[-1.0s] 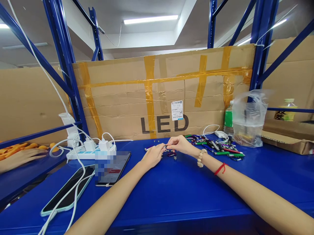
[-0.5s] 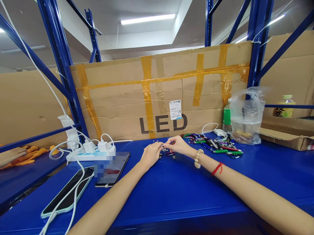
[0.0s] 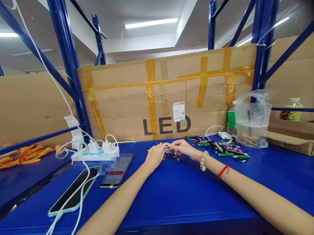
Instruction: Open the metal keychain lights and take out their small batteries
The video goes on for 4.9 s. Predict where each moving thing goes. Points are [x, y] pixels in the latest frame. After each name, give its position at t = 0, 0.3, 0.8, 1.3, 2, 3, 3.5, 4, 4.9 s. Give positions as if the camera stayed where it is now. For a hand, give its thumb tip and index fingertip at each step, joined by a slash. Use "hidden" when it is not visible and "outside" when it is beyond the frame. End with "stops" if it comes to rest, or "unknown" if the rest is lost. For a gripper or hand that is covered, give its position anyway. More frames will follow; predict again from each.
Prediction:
left hand: [167, 148]/[168, 146] [166, 148]/[168, 146] [166, 150]/[166, 149] [164, 150]/[165, 150] [169, 152]/[171, 151] [167, 151]/[169, 152] stops
right hand: [168, 145]/[170, 150] [167, 146]/[170, 150] [166, 148]/[169, 149] [166, 149]/[168, 150] [170, 150]/[172, 150] [167, 151]/[171, 151] [166, 151]/[170, 151] [166, 152]/[172, 153] [165, 149]/[171, 152]

